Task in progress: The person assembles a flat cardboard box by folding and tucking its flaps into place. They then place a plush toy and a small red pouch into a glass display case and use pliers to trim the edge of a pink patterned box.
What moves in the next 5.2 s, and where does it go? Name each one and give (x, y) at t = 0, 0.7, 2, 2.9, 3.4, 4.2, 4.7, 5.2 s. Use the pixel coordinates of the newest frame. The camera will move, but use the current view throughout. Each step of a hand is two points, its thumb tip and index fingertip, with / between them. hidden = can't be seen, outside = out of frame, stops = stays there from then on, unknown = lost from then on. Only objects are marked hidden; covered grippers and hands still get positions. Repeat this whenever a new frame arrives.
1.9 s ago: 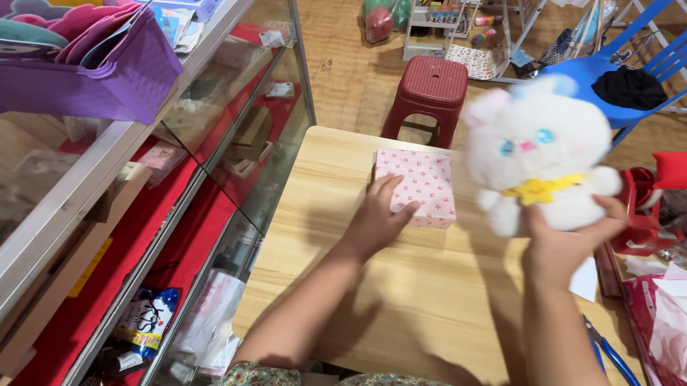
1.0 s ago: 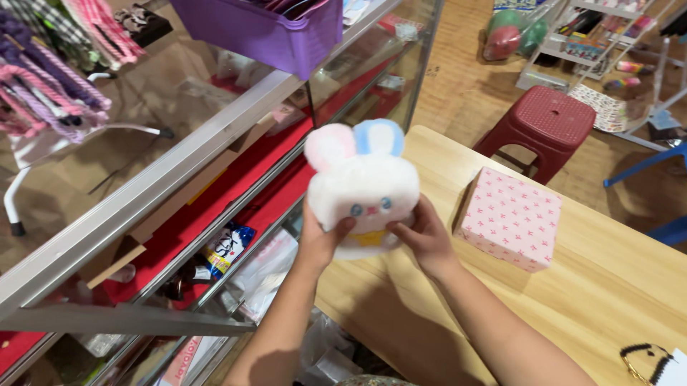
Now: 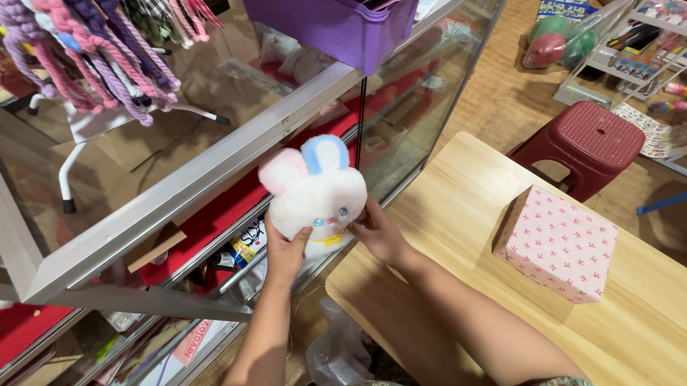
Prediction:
white plush bunny: (316, 202) (315, 222) (337, 174) (331, 168) (333, 169) (329, 179) stops
left hand: (313, 227)/(284, 201) (311, 225)/(293, 211) (317, 142)/(308, 129) (331, 181)/(317, 168) (337, 182)/(329, 166) (623, 375)/(622, 369) outside outside
right hand: (347, 222)/(346, 194) (340, 225)/(338, 204) (348, 226)/(341, 216) (392, 245)/(385, 236) (415, 261)/(410, 251) (686, 379)/outside outside outside

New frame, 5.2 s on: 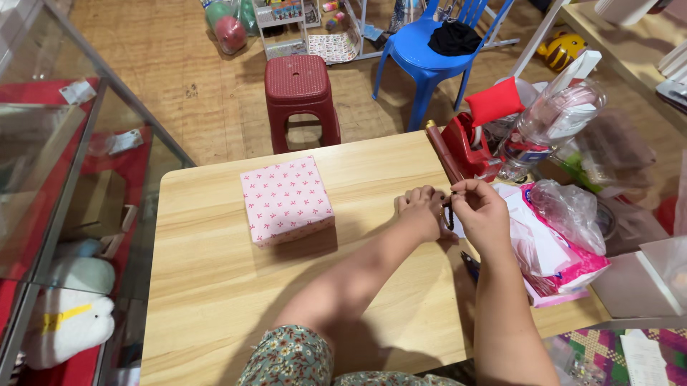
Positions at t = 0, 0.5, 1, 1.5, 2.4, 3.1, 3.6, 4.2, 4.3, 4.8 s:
black bead bracelet with gold charm: (449, 213) (445, 212) (406, 227) (355, 245) (91, 369) (414, 210) (443, 200) (432, 213) (426, 210) (430, 198)
small white paper card: (457, 222) (429, 212) (400, 227) (364, 237) (171, 327) (389, 258) (407, 266) stops
small red pillow pouch: (494, 102) (494, 102) (494, 102) (494, 102) (494, 102) (494, 102) (494, 102) (488, 97) (480, 96) (380, 208)
left hand: (458, 245)/(442, 196) (430, 207)/(434, 197) (403, 224)/(409, 216) (359, 233)/(365, 222) (119, 338)/(123, 332) (392, 252)/(384, 245) (478, 134)/(469, 106) (487, 116)/(479, 70) (481, 113)/(476, 77) (364, 208)/(374, 197)
right hand: (454, 195)/(455, 188) (451, 191)/(449, 183) (406, 207)/(406, 199) (363, 223)/(355, 217) (160, 339)/(156, 328) (423, 195)/(419, 194) (444, 193)/(439, 191) (427, 203)/(421, 201) (426, 204)/(421, 199) (429, 200)/(428, 186)

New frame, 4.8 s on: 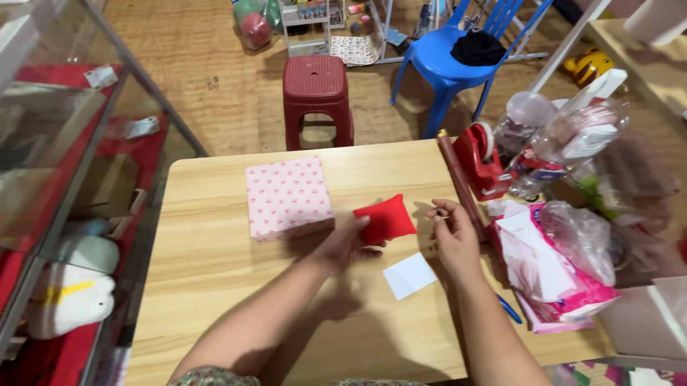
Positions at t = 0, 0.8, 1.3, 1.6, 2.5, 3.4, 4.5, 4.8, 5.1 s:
black bead bracelet with gold charm: (436, 217) (388, 232) (370, 239) (366, 226) (369, 221) (353, 232) (349, 251) (358, 252) (359, 251)
small red pillow pouch: (385, 220) (384, 251) (373, 249) (374, 238) (371, 234) (364, 227) (373, 247) (368, 249) (369, 252)
left hand: (368, 220)/(379, 210) (373, 275)/(369, 251) (368, 266)/(362, 238) (358, 253)/(360, 230) (360, 251)/(362, 232) (357, 242)/(351, 218) (353, 257)/(358, 240) (344, 253)/(358, 235) (355, 249)/(357, 242)
right hand: (435, 218)/(435, 202) (391, 229)/(394, 214) (373, 255)/(368, 230) (386, 246)/(380, 216) (388, 237)/(391, 227) (369, 246)/(371, 239) (377, 242)/(371, 235) (372, 248)/(371, 243) (370, 250)/(369, 244)

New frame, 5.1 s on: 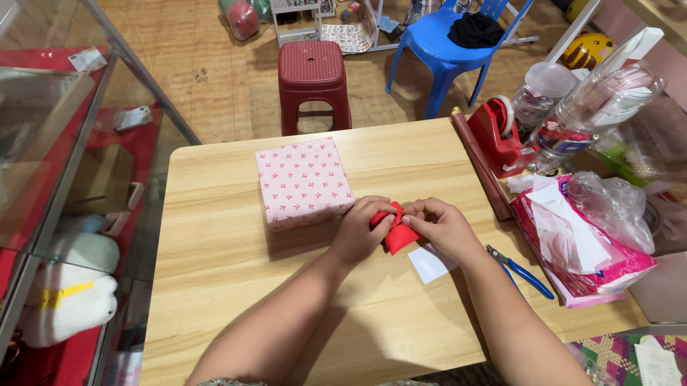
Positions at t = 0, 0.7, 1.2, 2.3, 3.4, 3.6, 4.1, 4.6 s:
black bead bracelet with gold charm: (395, 222) (396, 224) (401, 217) (394, 198) (393, 217) (394, 202) (400, 218) (397, 226)
small red pillow pouch: (396, 228) (395, 229) (399, 216) (393, 204) (394, 204) (390, 217) (408, 233) (405, 236)
left hand: (391, 219)/(393, 212) (391, 216)/(389, 210) (385, 214)/(381, 211) (393, 215)/(382, 190) (395, 222)/(379, 187) (395, 223)/(387, 193) (399, 235)/(404, 212) (381, 229)/(399, 216)
right hand: (406, 221)/(404, 215) (408, 219)/(410, 220) (416, 216)/(420, 219) (419, 212)/(421, 198) (421, 206)/(419, 193) (415, 218)/(410, 192) (412, 210)/(404, 205) (414, 214)/(411, 207)

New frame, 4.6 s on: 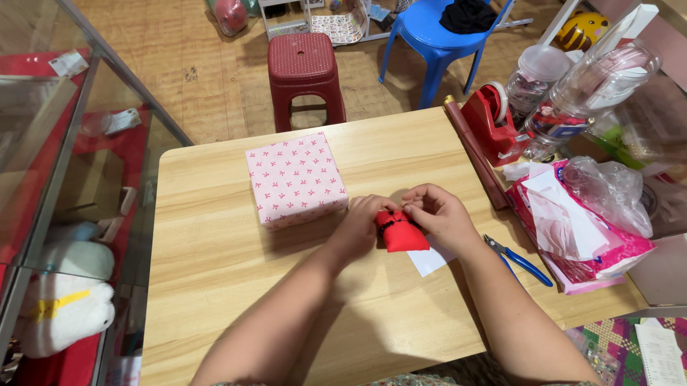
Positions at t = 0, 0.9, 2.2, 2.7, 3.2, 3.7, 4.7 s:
black bead bracelet with gold charm: (393, 221) (404, 219) (282, 220) (58, 287) (44, 294) (100, 353) (81, 341)
small red pillow pouch: (401, 231) (406, 228) (271, 228) (47, 301) (30, 308) (91, 366) (80, 341)
left hand: (376, 225)/(394, 211) (388, 217)/(384, 215) (232, 259)/(231, 237) (12, 341)/outside outside outside (59, 361)/(33, 366)
right hand: (409, 208)/(406, 201) (426, 222)/(413, 209) (276, 225)/(261, 228) (177, 292)/(165, 291) (198, 285)/(191, 286) (196, 304)/(190, 308) (196, 309)/(192, 312)

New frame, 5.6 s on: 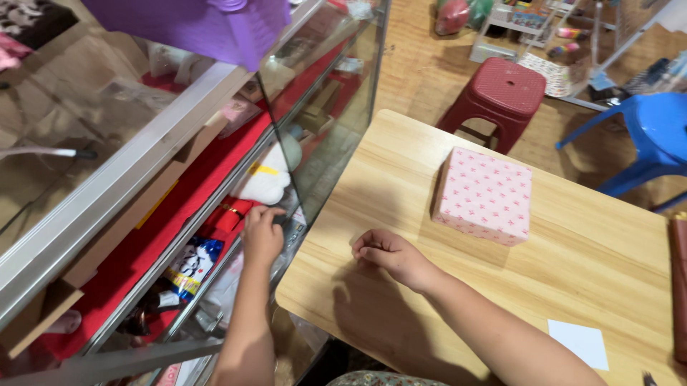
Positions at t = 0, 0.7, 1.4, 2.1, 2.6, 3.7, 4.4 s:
small white paper card: (580, 343) (589, 348) (580, 345) (580, 348) (582, 344) outside hidden
left hand: (275, 225)/(281, 213) (566, 354)/(571, 327) (592, 373)/(607, 334) (591, 371)/(586, 312) (607, 349)/(604, 327) (605, 295)/(614, 294) (613, 298)/(626, 297)
right hand: (363, 252)/(356, 251) (626, 351)/(650, 331) (612, 364)/(635, 337) (616, 378)/(638, 344) (618, 362)/(638, 346) outside outside

